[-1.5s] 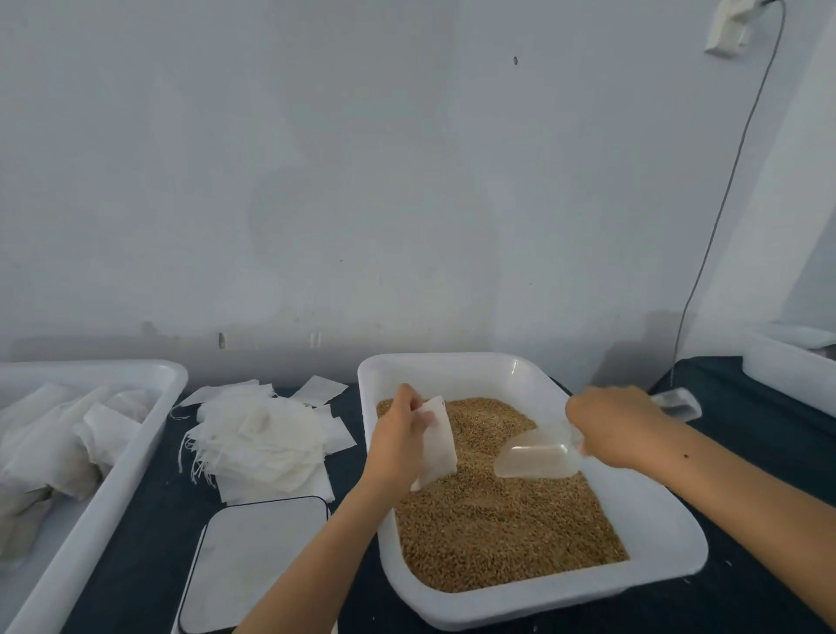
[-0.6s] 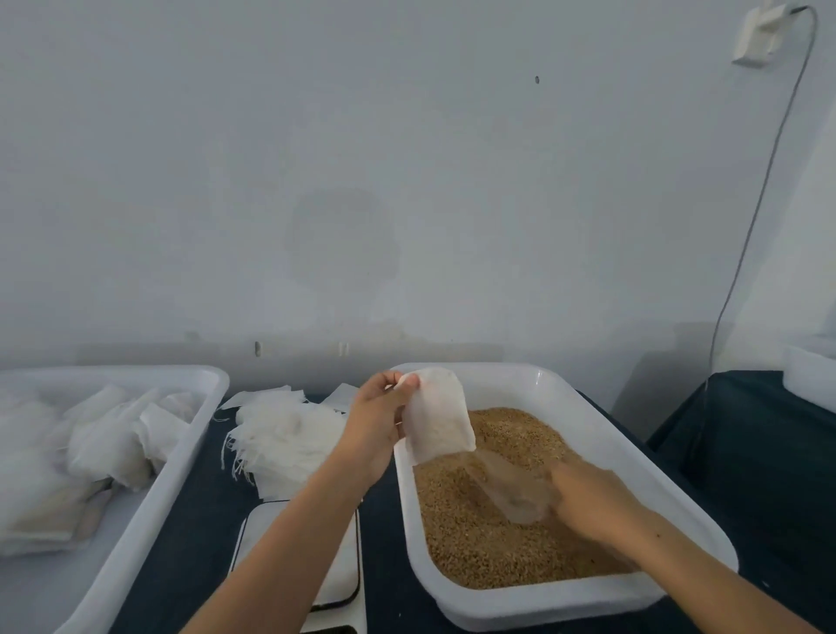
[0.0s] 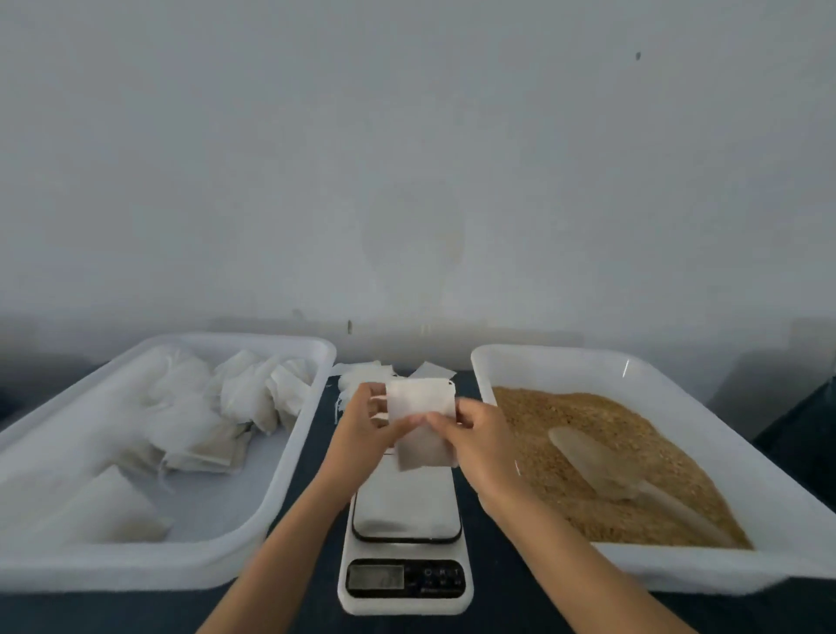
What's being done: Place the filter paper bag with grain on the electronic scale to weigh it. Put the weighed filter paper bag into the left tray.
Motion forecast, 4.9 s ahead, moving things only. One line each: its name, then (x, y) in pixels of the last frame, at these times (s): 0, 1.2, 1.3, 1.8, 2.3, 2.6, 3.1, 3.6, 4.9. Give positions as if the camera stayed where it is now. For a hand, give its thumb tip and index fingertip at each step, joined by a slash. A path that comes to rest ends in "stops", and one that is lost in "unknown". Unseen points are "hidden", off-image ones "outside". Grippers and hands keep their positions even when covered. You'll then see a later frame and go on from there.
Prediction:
clear plastic scoop: (624, 481) (624, 481) (624, 481) (624, 481) (624, 481) (624, 481) (624, 481) (624, 481) (649, 395)
white filter paper bag: (423, 421) (407, 468) (407, 468) (407, 468) (408, 467) (406, 464) (471, 396) (588, 469) (560, 466)
left hand: (420, 415)/(400, 396) (334, 448)/(336, 442) (334, 449)/(336, 442) (335, 448)/(342, 441) (406, 436)/(400, 422) (404, 428)/(399, 417) (474, 371)/(466, 360) (606, 440)/(588, 431) (588, 438)/(583, 437)
right hand: (426, 413)/(426, 420) (464, 448)/(461, 439) (464, 448)/(459, 438) (456, 447)/(452, 438) (420, 436)/(418, 425) (417, 427)/(412, 429) (480, 355)/(481, 360) (638, 446)/(643, 438) (685, 368)/(641, 365)

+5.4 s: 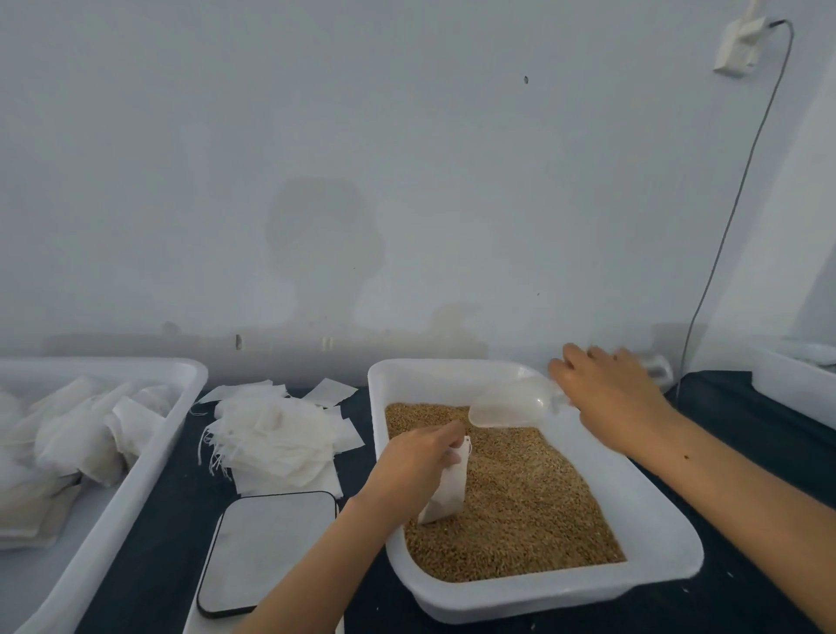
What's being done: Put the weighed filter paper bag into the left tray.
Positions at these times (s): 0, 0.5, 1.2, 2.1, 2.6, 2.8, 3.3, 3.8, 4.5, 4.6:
clear plastic scoop: (542, 400) (503, 477) stops
white filter paper bag: (447, 484) (409, 419) (268, 516) (281, 516) (281, 516) (278, 521) (69, 463) outside outside outside
left hand: (456, 441)/(453, 447) (394, 385)/(390, 397) (259, 467)/(258, 469) (205, 491)/(206, 478) (253, 480)/(228, 460) (280, 491)/(241, 440) (85, 415)/(76, 429) outside outside outside
right hand: (588, 387)/(552, 372) (520, 479)/(516, 491) (291, 492)/(303, 511) (348, 476)/(343, 457) (317, 476)/(322, 461) (292, 483)/(300, 456) (115, 399)/(115, 379) outside (137, 399)/(95, 403) (237, 378)/(219, 378)

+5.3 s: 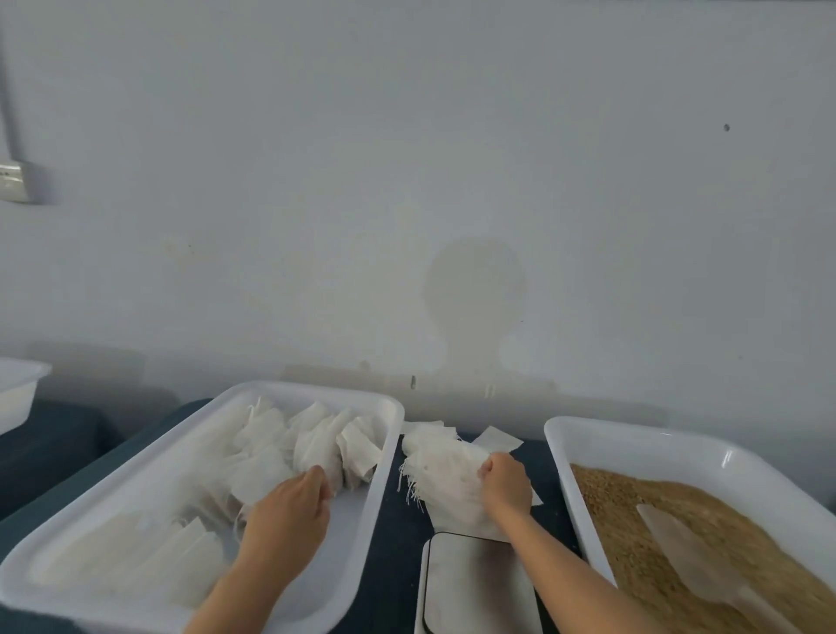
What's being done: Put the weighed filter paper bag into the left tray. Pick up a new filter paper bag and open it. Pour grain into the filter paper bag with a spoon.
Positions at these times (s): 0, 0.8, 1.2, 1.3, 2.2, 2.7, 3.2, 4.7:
white filter paper bag: (468, 473) (688, 512) (691, 534) (689, 530) (706, 569) (709, 550) (702, 554) (614, 491)
left hand: (324, 480)/(325, 489) (729, 547)/(676, 484) (682, 510)/(685, 519) (673, 505)/(680, 504) (721, 549)/(702, 552) (728, 557)/(702, 554) (700, 531)/(686, 527) (631, 526)/(643, 485)
right hand: (495, 467)/(489, 480) (686, 479)/(673, 482) (729, 521)/(709, 534) (721, 520)/(699, 529) (705, 541)/(700, 543) (704, 537)/(690, 525) (706, 552)/(696, 524) (750, 582)/(757, 596)

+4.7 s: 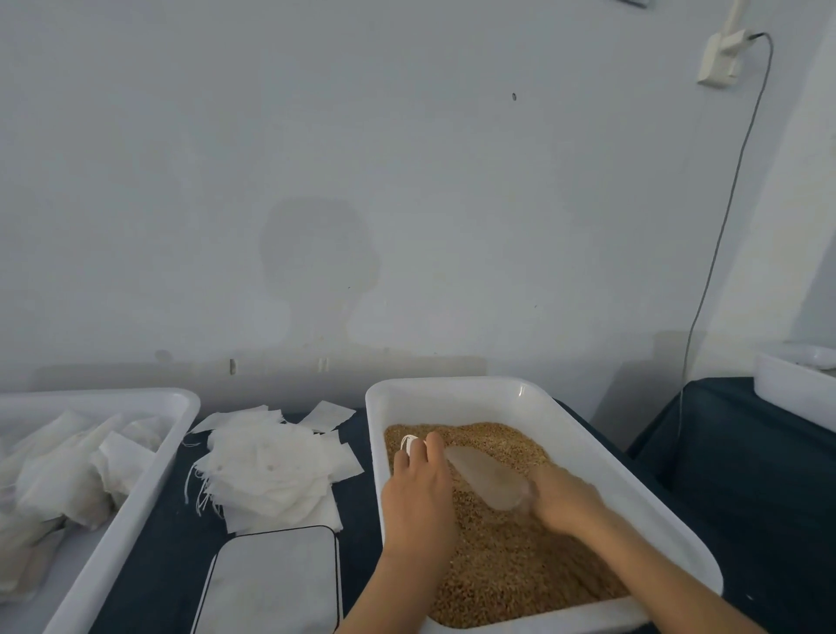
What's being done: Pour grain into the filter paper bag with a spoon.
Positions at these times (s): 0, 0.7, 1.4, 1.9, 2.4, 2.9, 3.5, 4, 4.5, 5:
clear plastic scoop: (519, 494) (576, 557) (524, 515) (571, 488) (564, 453) (548, 441) (565, 460) (558, 458) (559, 450) (553, 463)
white filter paper bag: (411, 447) (421, 451) (427, 455) (458, 460) (473, 476) (464, 482) (444, 465) (450, 467) (468, 486) (459, 482)
left hand: (426, 477)/(436, 435) (430, 473)/(441, 444) (436, 464)/(444, 440) (455, 473)/(466, 468) (483, 478)/(486, 476) (478, 468)/(474, 472) (424, 424)/(429, 435) (449, 444)/(455, 452) (474, 474)/(482, 475) (457, 455)/(467, 462)
right hand: (522, 497)/(526, 508) (594, 544)/(592, 527) (539, 514)/(536, 518) (602, 502)/(631, 512) (582, 458)/(568, 439) (569, 439)/(557, 422) (579, 476)/(598, 486) (576, 473)/(585, 477) (586, 451)/(576, 443) (576, 478)/(575, 472)

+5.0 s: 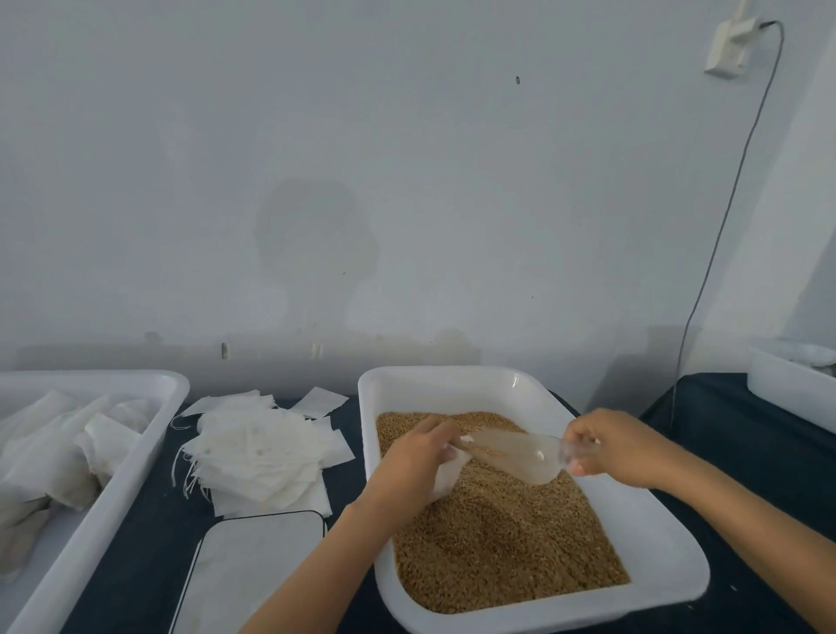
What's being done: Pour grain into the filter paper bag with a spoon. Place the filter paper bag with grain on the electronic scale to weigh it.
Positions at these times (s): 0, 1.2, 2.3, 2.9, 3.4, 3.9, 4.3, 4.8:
clear plastic scoop: (545, 454) (503, 505) stops
white filter paper bag: (449, 471) (289, 478) (267, 532) (267, 532) (268, 542) (217, 570) outside outside
left hand: (448, 444)/(458, 450) (272, 452)/(252, 422) (182, 511)/(176, 501) (204, 507)/(199, 496) (261, 505)/(255, 510) (203, 509)/(188, 522) outside outside
right hand: (567, 469)/(566, 463) (297, 454)/(289, 452) (326, 490)/(329, 467) (313, 482)/(318, 465) (289, 512)/(290, 488) (226, 530)/(232, 496) outside outside

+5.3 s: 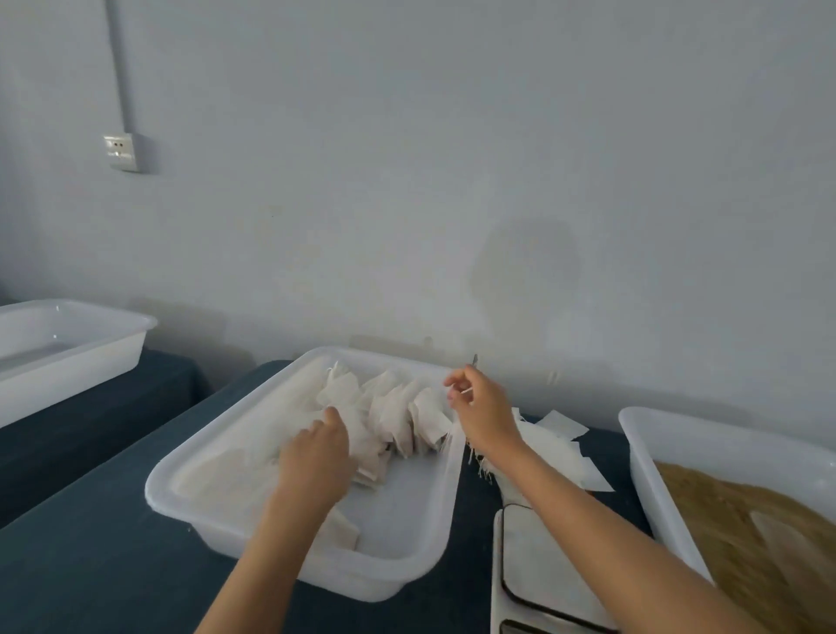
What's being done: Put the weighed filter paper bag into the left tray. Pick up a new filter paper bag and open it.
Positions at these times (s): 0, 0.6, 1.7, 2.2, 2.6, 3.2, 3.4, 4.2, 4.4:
white filter paper bag: hidden (527, 448) (524, 450) (538, 450) (684, 401) (806, 538) (802, 549) (805, 563) (795, 558)
left hand: (352, 439)/(332, 418) (422, 438)/(412, 432) (497, 482)/(492, 454) (514, 460)/(521, 435) (655, 409)/(663, 429) (774, 517)/(757, 503) (805, 508)/(789, 530) (800, 542)/(799, 554) (772, 528)/(783, 520)
right hand: (457, 390)/(445, 386) (540, 455)/(537, 449) (535, 469)/(532, 456) (562, 443)/(551, 455) (739, 391)/(721, 406) (822, 511)/(828, 538) (801, 513)/(800, 537) (791, 524)/(803, 548) (808, 541)/(813, 558)

